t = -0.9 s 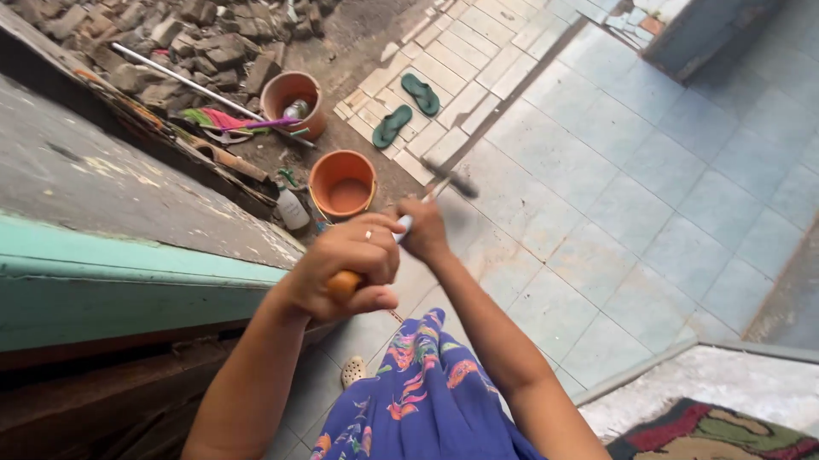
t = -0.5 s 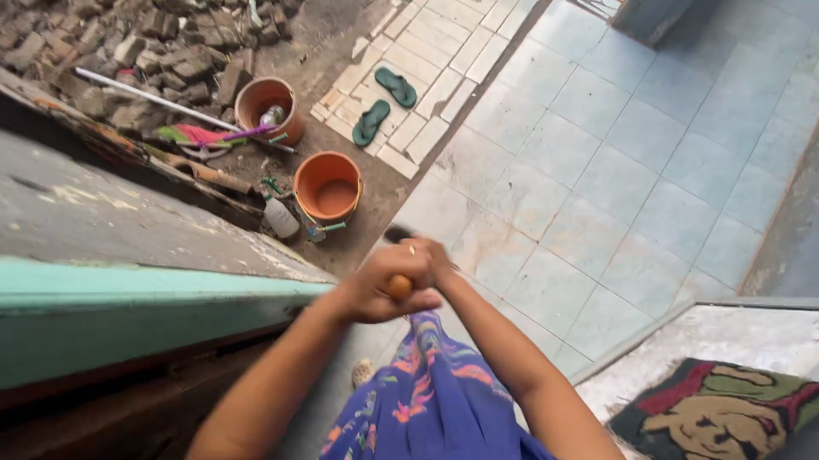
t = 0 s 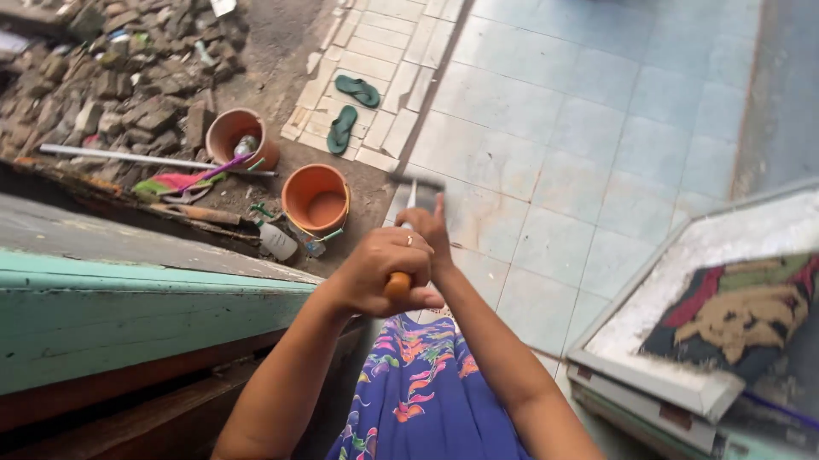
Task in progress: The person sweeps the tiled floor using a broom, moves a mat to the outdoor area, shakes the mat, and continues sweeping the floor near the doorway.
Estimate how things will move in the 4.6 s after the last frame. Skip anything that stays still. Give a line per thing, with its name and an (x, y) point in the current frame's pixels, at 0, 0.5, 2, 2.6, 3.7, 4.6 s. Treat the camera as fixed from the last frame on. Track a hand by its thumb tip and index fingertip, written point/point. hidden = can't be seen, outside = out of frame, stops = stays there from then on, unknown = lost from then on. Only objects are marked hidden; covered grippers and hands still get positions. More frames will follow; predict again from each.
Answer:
broom with orange-tipped handle and black bristles: (408, 226) (480, 297) (632, 298) (625, 205) (732, 77) (522, 82)
left hand: (440, 310)/(407, 287) (509, 375)/(486, 357) (711, 311)/(669, 294) (660, 267)/(647, 231) outside (591, 54)/(563, 40)
right hand: (394, 229)/(398, 224) (453, 277)/(459, 278) (585, 278)/(592, 292) (568, 202)/(582, 213) (647, 129)/(648, 116) (478, 126)/(480, 113)

